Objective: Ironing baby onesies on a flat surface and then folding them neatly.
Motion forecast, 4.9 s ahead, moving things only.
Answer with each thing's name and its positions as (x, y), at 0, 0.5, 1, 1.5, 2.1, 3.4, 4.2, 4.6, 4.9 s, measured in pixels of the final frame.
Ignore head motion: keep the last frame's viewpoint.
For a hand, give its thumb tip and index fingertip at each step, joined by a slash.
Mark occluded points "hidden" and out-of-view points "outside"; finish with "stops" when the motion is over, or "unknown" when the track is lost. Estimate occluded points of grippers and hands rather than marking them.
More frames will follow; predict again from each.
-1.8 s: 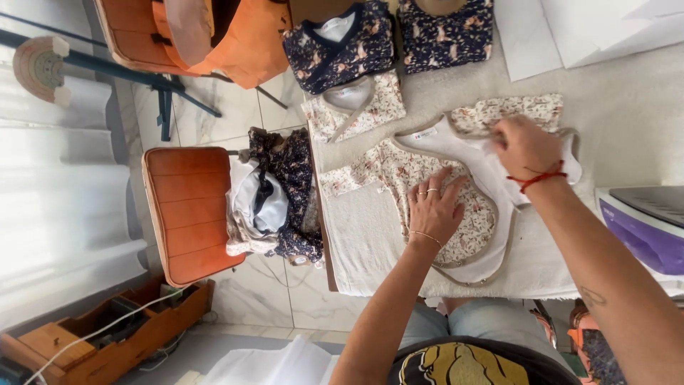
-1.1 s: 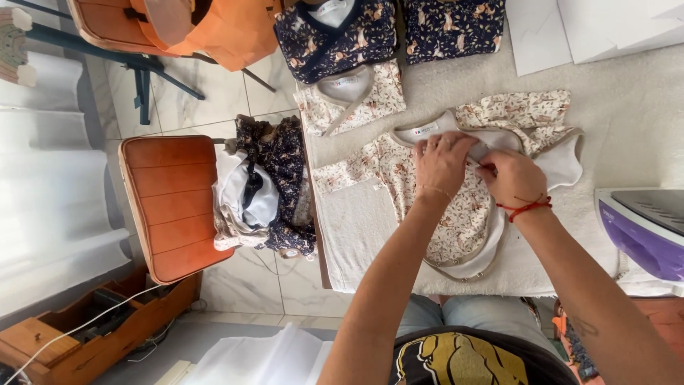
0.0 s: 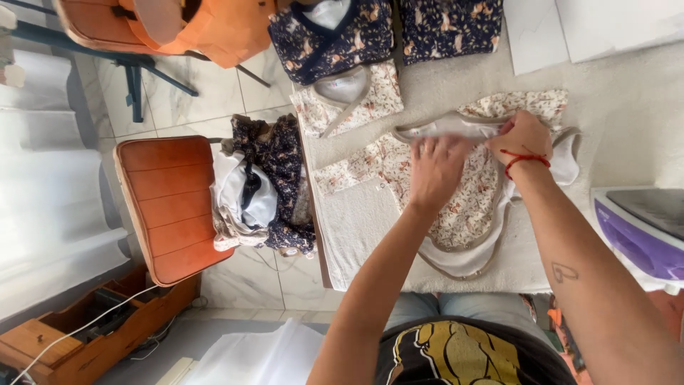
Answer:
cream floral long-sleeve baby onesie: (462, 187) (450, 192) (447, 200) (447, 193) (448, 180) (446, 176) (448, 186) (443, 193) (445, 183)
left hand: (466, 152)/(472, 147) (433, 250)/(440, 249) (434, 261)/(442, 261) (457, 273)/(452, 272) (457, 256)/(446, 257) (448, 257)/(440, 255) (442, 262)/(441, 259) (388, 218)/(417, 216) (417, 230)/(412, 225)
right hand: (492, 144)/(501, 136) (498, 143)/(503, 138) (489, 283)/(475, 274) (482, 269)/(478, 261) (474, 244)/(476, 242) (457, 246)/(458, 245) (539, 157)/(554, 144) (408, 233)/(421, 201) (498, 225)/(494, 204)

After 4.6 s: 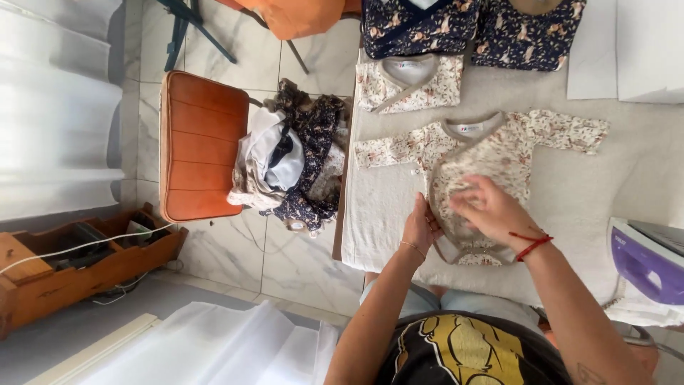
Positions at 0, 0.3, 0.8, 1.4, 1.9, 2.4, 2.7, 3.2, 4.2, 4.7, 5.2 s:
cream floral long-sleeve baby onesie: (481, 176) (474, 177) (475, 179) (470, 183) (470, 183) (466, 183) (466, 184) (471, 180) (475, 176) (479, 180) (458, 160)
left hand: (419, 194)/(444, 201) (441, 212)/(435, 209) (437, 207)/(422, 211) (447, 220)/(426, 175) (405, 182)/(404, 176) (423, 168)/(421, 165) (420, 170)/(419, 164) (417, 169)/(407, 162) (403, 152)/(391, 134) (386, 152)/(373, 153) (309, 208)/(323, 210)
right hand: (449, 199)/(459, 179) (513, 228)/(513, 208) (527, 212)/(519, 208) (505, 154)/(516, 128) (438, 176)/(436, 170) (434, 169)/(434, 168) (428, 166)/(428, 163) (423, 167)/(423, 163) (422, 169)/(426, 164) (580, 122)/(606, 136) (627, 251)/(644, 217)

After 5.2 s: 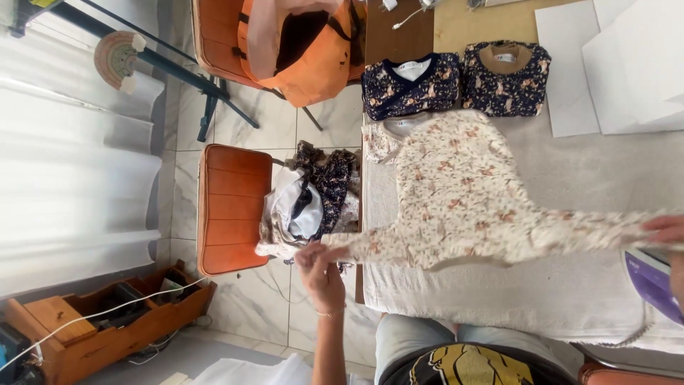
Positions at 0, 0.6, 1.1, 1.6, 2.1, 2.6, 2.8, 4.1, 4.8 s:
cream floral long-sleeve baby onesie: (460, 198) (444, 216) (445, 210) (442, 214) (443, 213) (449, 216) (451, 226) (446, 242) (440, 242)
left hand: (331, 250)/(343, 250) (468, 284)/(486, 283) (453, 296)/(437, 253) (436, 261)/(424, 255) (459, 286)/(445, 251) (416, 195)/(400, 183) (419, 204)/(410, 195) (410, 237)/(420, 232) (410, 272)/(424, 271)
right hand: (642, 272)/(650, 237) (570, 286)/(545, 292) (459, 286)/(454, 299) (484, 282)/(484, 270) (461, 291)/(454, 259) (455, 184)/(471, 165) (458, 190)/(469, 180) (481, 234)/(461, 230) (491, 274)/(471, 266)

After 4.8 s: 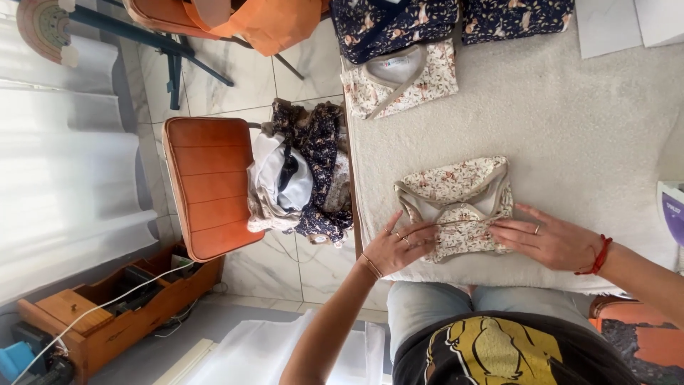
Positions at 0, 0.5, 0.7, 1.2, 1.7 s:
cream floral long-sleeve baby onesie: (455, 209) (460, 183) (456, 186) (450, 183) (453, 190)
left hand: (421, 243)/(437, 242) (405, 184)/(405, 195) (402, 185)/(398, 194) (428, 211)/(419, 202) (432, 215)/(422, 208)
right hand: (517, 241)/(493, 235) (497, 167)/(519, 181) (493, 165)/(506, 162) (472, 185)/(484, 176) (504, 204)/(505, 194)

